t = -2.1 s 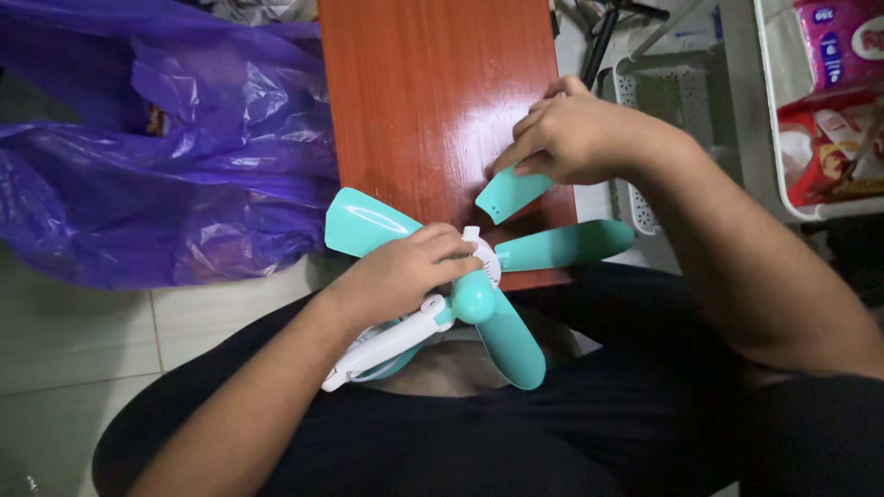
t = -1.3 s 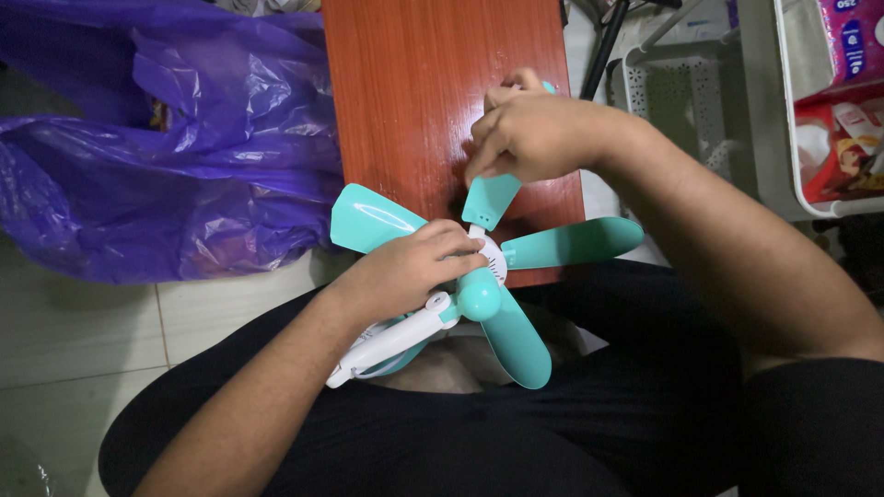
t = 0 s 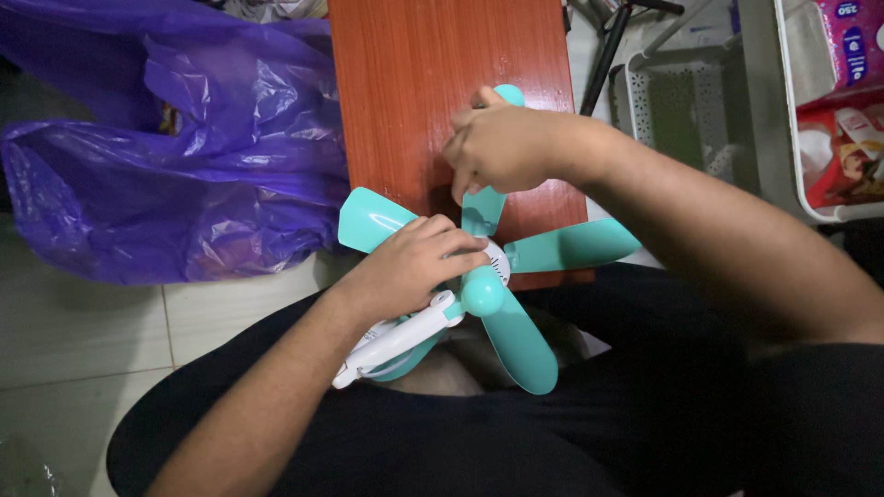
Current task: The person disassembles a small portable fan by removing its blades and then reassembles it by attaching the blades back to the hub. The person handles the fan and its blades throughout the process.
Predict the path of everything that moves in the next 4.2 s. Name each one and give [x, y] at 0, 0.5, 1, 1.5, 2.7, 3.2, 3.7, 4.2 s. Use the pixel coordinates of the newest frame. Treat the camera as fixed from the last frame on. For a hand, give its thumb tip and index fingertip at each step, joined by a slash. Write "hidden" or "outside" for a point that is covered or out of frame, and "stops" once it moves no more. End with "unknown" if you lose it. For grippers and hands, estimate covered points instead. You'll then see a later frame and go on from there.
teal and white clip fan: [472, 284] [473, 278] [456, 237] [451, 226] [412, 98] [413, 102] [435, 109] [423, 115]
teal fan blade: [490, 179] [492, 184] [430, 125] [424, 129] hidden hidden hidden hidden
teal fan blade: [572, 246] [572, 249] [554, 161] [544, 162] hidden hidden hidden hidden
teal fan blade: [522, 347] [524, 348] [541, 297] [536, 290] hidden hidden hidden hidden
left hand: [442, 293]/[487, 262] [443, 285]/[486, 256] [461, 270]/[459, 209] [430, 236]/[422, 217] [413, 153]/[384, 120] [409, 163]/[385, 141] [435, 182]/[416, 149] [430, 179]/[433, 162]
right hand: [488, 189]/[473, 204] [481, 194]/[475, 206] [501, 259]/[454, 198] [457, 242]/[446, 195] [440, 265]/[445, 192] [440, 262]/[453, 179] [447, 186]/[452, 150] [474, 172]/[486, 139]

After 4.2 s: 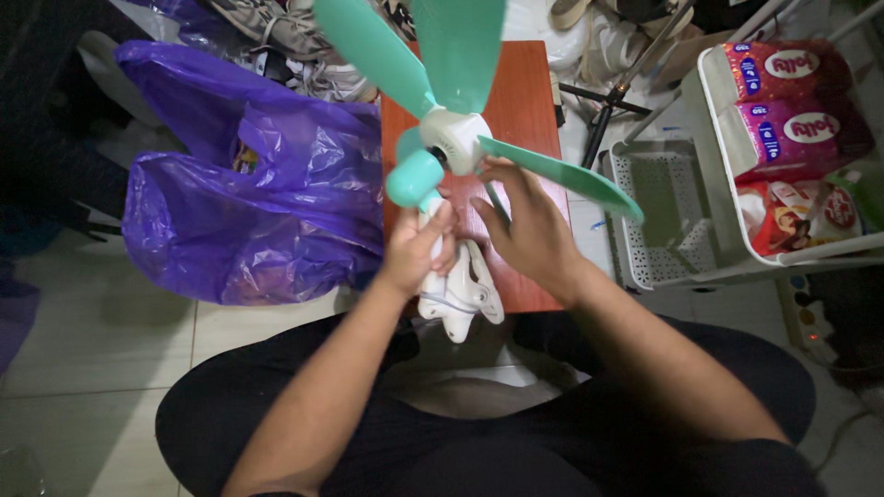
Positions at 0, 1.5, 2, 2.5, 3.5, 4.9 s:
teal and white clip fan: [439, 159] [520, 117] [550, 100] [561, 102] [552, 109] [455, 232]
teal fan blade: hidden [539, 205] [535, 196] [542, 195] [556, 209] [547, 313]
teal fan blade: hidden [610, 100] [624, 116] [638, 119] [669, 127] [596, 135]
teal fan blade: hidden [563, 33] [611, 25] [618, 19] [633, 6] [430, 65]
left hand: [441, 210]/[444, 198] [469, 243]/[469, 201] [470, 226]/[449, 188] [473, 226]/[463, 189] [470, 242]/[464, 203] [441, 251]/[476, 167]
right hand: [477, 201]/[487, 175] [534, 142]/[525, 129] [558, 129]/[543, 120] [586, 123]/[558, 128] [590, 119]/[541, 121] [515, 207]/[497, 194]

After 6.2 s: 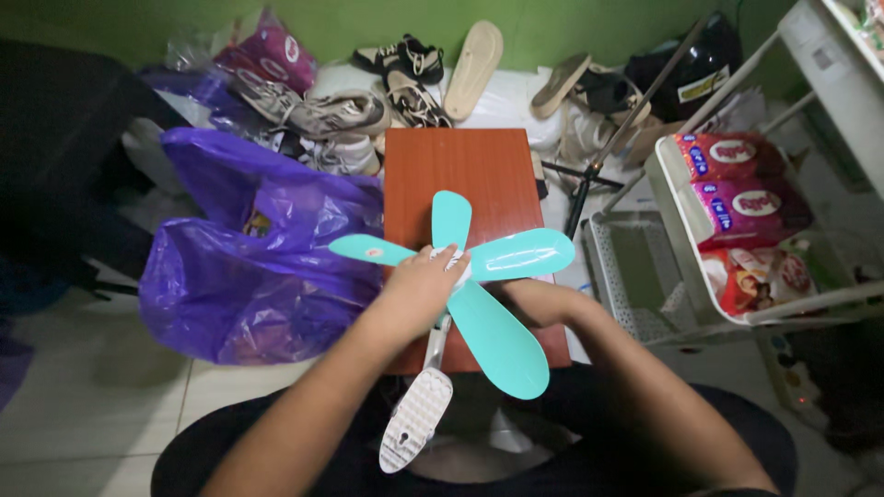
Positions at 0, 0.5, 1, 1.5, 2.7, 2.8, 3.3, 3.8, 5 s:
teal and white clip fan: [445, 279] [447, 286] [445, 297] [442, 291] [432, 296] [432, 296] [435, 298] [435, 297] [428, 296]
teal fan blade: [500, 342] [516, 332] [535, 294] [520, 269] [494, 263] [494, 264] [497, 268] [498, 268] [506, 260]
teal fan blade: [522, 254] [507, 228] [488, 220] [457, 220] [433, 220] [434, 219] [439, 222] [439, 223] [427, 224]
teal fan blade: [450, 220] [429, 224] [403, 236] [372, 249] [349, 262] [349, 262] [352, 259] [353, 260] [345, 263]
left hand: [445, 283]/[468, 250] [451, 322]/[448, 249] [456, 312]/[446, 263] [425, 330]/[457, 274] [431, 302]/[433, 262] [430, 303]/[432, 262] [430, 306]/[436, 265] [430, 306]/[436, 265] [415, 301]/[423, 261]
right hand: [491, 314]/[480, 307] [505, 335]/[473, 271] [479, 319]/[475, 275] [476, 305]/[468, 263] [463, 303]/[453, 274] [465, 304]/[453, 274] [467, 307]/[454, 272] [467, 307]/[453, 272] [511, 242]/[511, 211]

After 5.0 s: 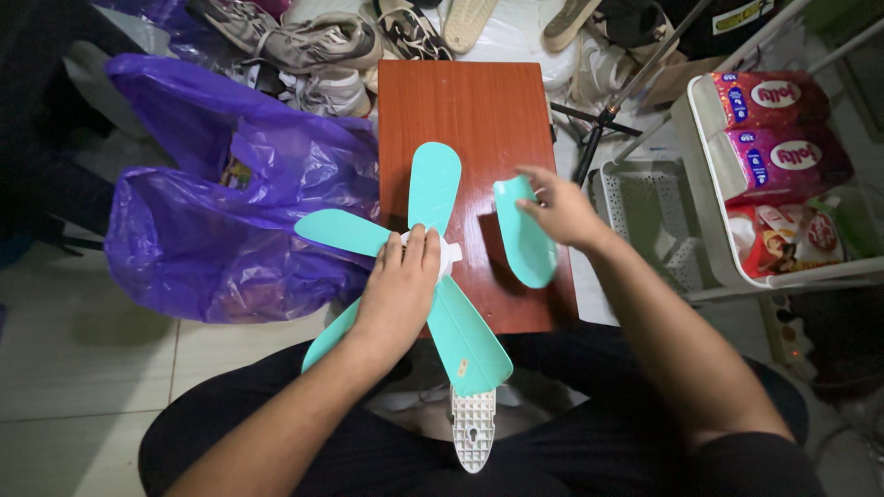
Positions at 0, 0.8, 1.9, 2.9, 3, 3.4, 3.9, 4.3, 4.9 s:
teal and white clip fan: [434, 268] [437, 272] [420, 272] [419, 270] [409, 272] [393, 273] [387, 271] [402, 269] [407, 269]
teal fan blade: [432, 188] [496, 215] [499, 268] [500, 265] [492, 261] [485, 249] [515, 229] [557, 152] [535, 218]
teal fan blade: [343, 232] [405, 191] [450, 195] [440, 193] [425, 193] [399, 191] [387, 191] [434, 199] [451, 202]
left hand: [420, 273]/[428, 230] [430, 281]/[460, 249] [428, 281]/[440, 229] [423, 280]/[429, 231] [409, 284]/[417, 234] [417, 291]/[398, 233] [405, 282]/[388, 234] [409, 291]/[423, 241] [408, 289]/[425, 238]
right hand: [522, 206]/[522, 172] [518, 201]/[522, 163] [458, 294]/[455, 246] [458, 293]/[454, 241] [478, 266]/[470, 217] [527, 234]/[524, 232] [558, 223]/[561, 223] [589, 193]/[590, 163] [543, 265]/[554, 240]

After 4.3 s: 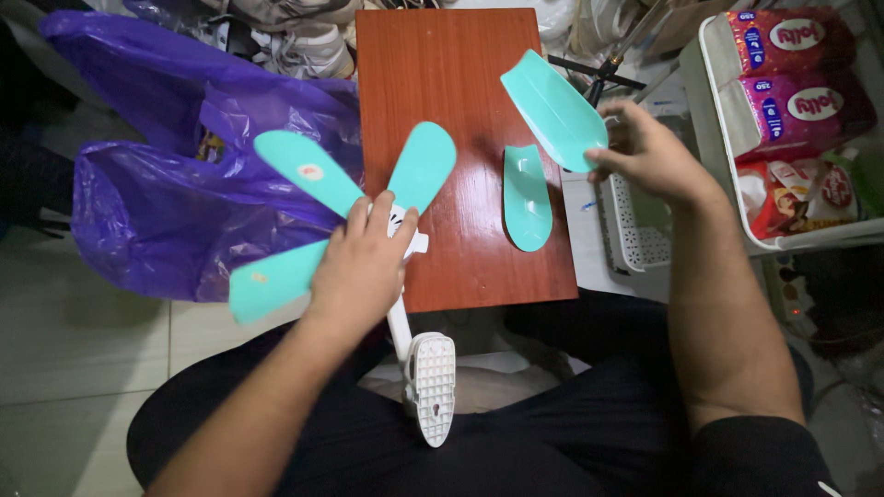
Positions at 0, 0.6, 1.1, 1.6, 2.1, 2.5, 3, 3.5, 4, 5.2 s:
teal fan blade: [526, 197] [526, 197] [526, 197] [504, 206] [478, 186] [466, 152] [459, 143] [433, 100] [428, 111] [428, 111]
teal fan blade: [555, 112] [531, 185] [578, 170] [582, 179] [542, 157] [536, 136] [525, 132] [514, 90] [508, 95] [484, 95]
teal fan blade: [421, 167] [439, 170] [446, 168] [448, 176] [443, 179] [447, 182] [446, 194] [459, 209] [460, 211] [461, 216]
left hand: [398, 266]/[411, 213] [396, 264]/[412, 210] [403, 258]/[419, 210] [395, 267]/[419, 214] [394, 267]/[414, 216] [393, 273]/[416, 220] [389, 281]/[414, 231] [392, 283]/[423, 236] stops
right hand: [589, 156]/[591, 123] [540, 234]/[552, 208] [521, 197]/[549, 208] [506, 211]/[526, 173] [491, 179]/[501, 158] [479, 130]/[487, 118] [492, 174]/[469, 151] [466, 125]/[444, 102] [481, 111]/[464, 82] [520, 116]/[545, 89]

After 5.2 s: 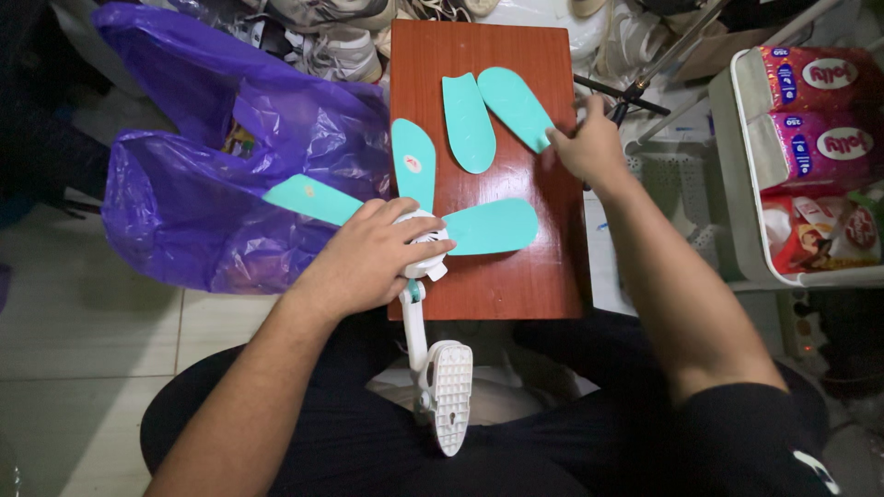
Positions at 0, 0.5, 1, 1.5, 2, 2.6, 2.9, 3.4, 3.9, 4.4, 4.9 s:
teal and white clip fan: [420, 251] [419, 253] [406, 240] [408, 242] [408, 243] [409, 242] [398, 235] stops
teal fan blade: [490, 226] [492, 242] [499, 232] [497, 235] [500, 235] [500, 235] [490, 213] [493, 223] [524, 199] [543, 98] [511, 122]
left hand: [411, 284]/[450, 246] [410, 281]/[443, 252] [414, 241]/[423, 193] [414, 243]/[427, 203] [421, 240]/[428, 202] [419, 240]/[428, 200] [406, 250]/[407, 191] [405, 240]/[408, 191] [405, 232]/[405, 189] [410, 242]/[410, 195] [409, 249]/[411, 197]
right hand: [550, 130]/[578, 104] [449, 267]/[445, 219] [443, 256]/[440, 210] [444, 258]/[439, 213] [447, 261]/[441, 214] [444, 264]/[445, 214] [525, 191]/[520, 168] [539, 211]/[542, 207] [567, 193]/[575, 191] [577, 132]/[579, 130] [540, 146]/[545, 144]

